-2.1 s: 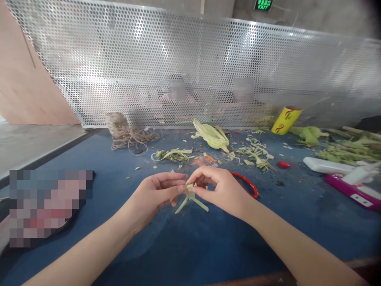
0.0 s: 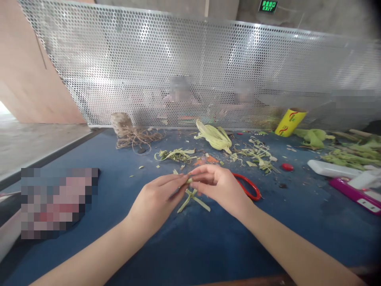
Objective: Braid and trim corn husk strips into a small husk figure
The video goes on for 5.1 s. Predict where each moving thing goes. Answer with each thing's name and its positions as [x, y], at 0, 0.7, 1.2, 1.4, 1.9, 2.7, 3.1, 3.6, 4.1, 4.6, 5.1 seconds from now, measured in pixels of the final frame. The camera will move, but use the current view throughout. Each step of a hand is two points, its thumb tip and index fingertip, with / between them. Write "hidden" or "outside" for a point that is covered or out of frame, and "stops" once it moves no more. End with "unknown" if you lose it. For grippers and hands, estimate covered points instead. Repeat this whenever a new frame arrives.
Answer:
small corn husk figure: [192, 194] [191, 195] [190, 179] [192, 179] [188, 180] [189, 177] [192, 178] [196, 174] [190, 194] [187, 182] [188, 186]
short pale husk piece: [190, 181] [191, 170] [190, 175] [191, 175] [200, 163] [191, 171] [192, 174] [198, 169] hidden hidden hidden
left hand: [186, 187]/[190, 181] [185, 191]/[180, 178] [182, 187]/[188, 187] [180, 191]/[192, 190] [182, 175]/[178, 178] [180, 167]/[177, 164] [191, 178]/[193, 177] [195, 203]/[191, 179] [194, 202]/[188, 169] [192, 187]/[177, 155] [191, 191]/[179, 159]
right hand: [190, 185]/[190, 176] [192, 170]/[194, 167] [191, 173]/[196, 170] [193, 174]/[197, 171] [207, 162]/[211, 159] [197, 172]/[202, 167] [198, 172]/[201, 167] [203, 168]/[205, 163] [194, 192]/[191, 181] [196, 177]/[200, 171] [190, 187]/[191, 179]

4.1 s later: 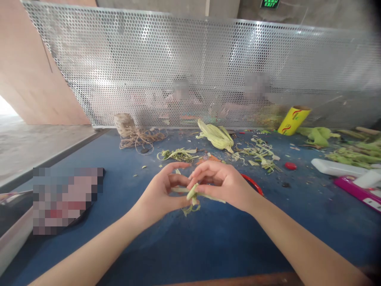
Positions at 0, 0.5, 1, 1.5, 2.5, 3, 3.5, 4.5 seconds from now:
small corn husk figure: [193, 193] [190, 181] [190, 185] [189, 185] [190, 187] [187, 184] [187, 187] [190, 183]
left hand: [197, 201]/[190, 169] [195, 186]/[180, 155] [193, 190]/[182, 159] [197, 190]/[174, 154] [190, 181]/[187, 189] [191, 178]/[187, 191] [189, 181]/[184, 192] [194, 189]/[181, 169]
right hand: [197, 191]/[194, 181] [199, 176]/[203, 170] [193, 186]/[194, 179] [194, 188]/[191, 182] [197, 184]/[190, 162] [190, 185]/[190, 174] [197, 186]/[184, 178] [203, 184]/[190, 180]

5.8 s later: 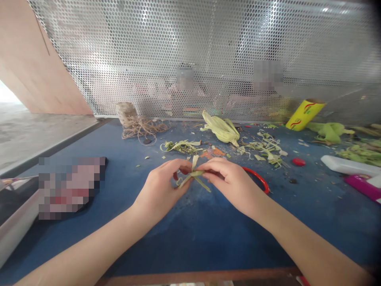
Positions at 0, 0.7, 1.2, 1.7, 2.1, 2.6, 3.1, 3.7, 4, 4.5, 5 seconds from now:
small corn husk figure: [195, 175] [195, 173] [198, 178] [204, 179] [198, 177] [199, 177] [198, 180] [199, 182] [199, 176] [198, 173] [198, 173]
left hand: [188, 179]/[191, 174] [192, 180]/[195, 171] [200, 184]/[204, 174] [199, 187]/[207, 170] [200, 182]/[202, 180] [200, 178]/[198, 179] [199, 177]/[196, 177] [198, 178]/[195, 178] [197, 174]/[194, 177] stops
right hand: [204, 174]/[195, 173] [204, 173]/[190, 172] [201, 178]/[191, 177] [204, 180]/[199, 185] [205, 179]/[195, 180] [204, 180]/[194, 178] [206, 179]/[202, 182] [206, 176]/[204, 180] [199, 183]/[196, 177] [195, 181]/[200, 170] [197, 179]/[199, 169]

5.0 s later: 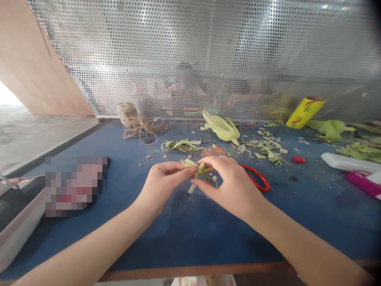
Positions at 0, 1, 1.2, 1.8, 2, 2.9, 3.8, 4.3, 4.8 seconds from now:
small corn husk figure: [199, 171] [197, 175] [198, 176] [197, 176] [198, 178] [171, 146] [186, 163] [194, 169] [191, 170]
thin short wire: hidden hidden hidden hidden hidden [170, 174] [194, 147] [193, 160] hidden
left hand: [198, 172]/[196, 172] [198, 173]/[193, 174] [199, 170]/[194, 175] [201, 173]/[200, 176] [199, 173]/[198, 178] [167, 144]/[166, 145] [184, 160]/[185, 161] [190, 166]/[195, 166] [190, 167]/[189, 167]
right hand: [198, 176]/[200, 167] [200, 173]/[199, 173] [199, 176]/[199, 176] [201, 176]/[203, 179] [201, 175]/[203, 180] [177, 173]/[177, 175] [200, 149]/[198, 149] [197, 163]/[193, 162] [199, 161]/[194, 167]

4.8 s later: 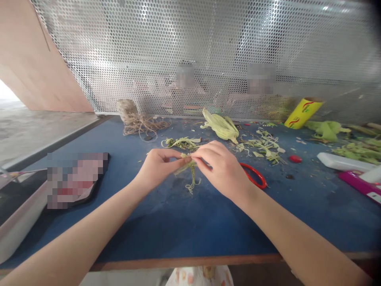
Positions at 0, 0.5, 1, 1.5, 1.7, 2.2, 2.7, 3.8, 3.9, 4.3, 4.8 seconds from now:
small corn husk figure: [190, 166] [184, 167] [180, 165] [189, 165] [190, 164] [190, 163] [193, 163] [193, 163] [196, 165] [191, 163] [194, 161]
right hand: [198, 157]/[193, 163] [187, 169]/[189, 172] [190, 165]/[190, 173] [194, 161]/[194, 163] [194, 160]/[196, 162] [194, 158]/[197, 160] [198, 155]/[201, 160] [200, 156]/[205, 161] [201, 156]/[206, 161] [200, 158]/[198, 168] [202, 150]/[195, 147]

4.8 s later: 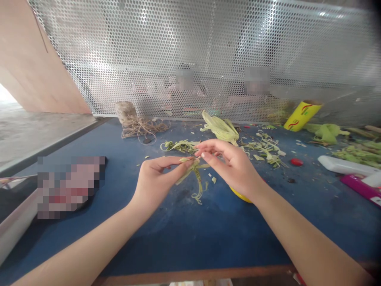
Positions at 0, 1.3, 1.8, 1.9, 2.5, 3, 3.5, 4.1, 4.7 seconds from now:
right hand: [203, 155]/[196, 152] [202, 170]/[200, 173] [204, 165]/[204, 170] [204, 167]/[205, 172] [203, 161]/[202, 162] [204, 163]/[201, 164] [198, 161]/[201, 155] [199, 164]/[194, 164] [202, 164]/[196, 169]

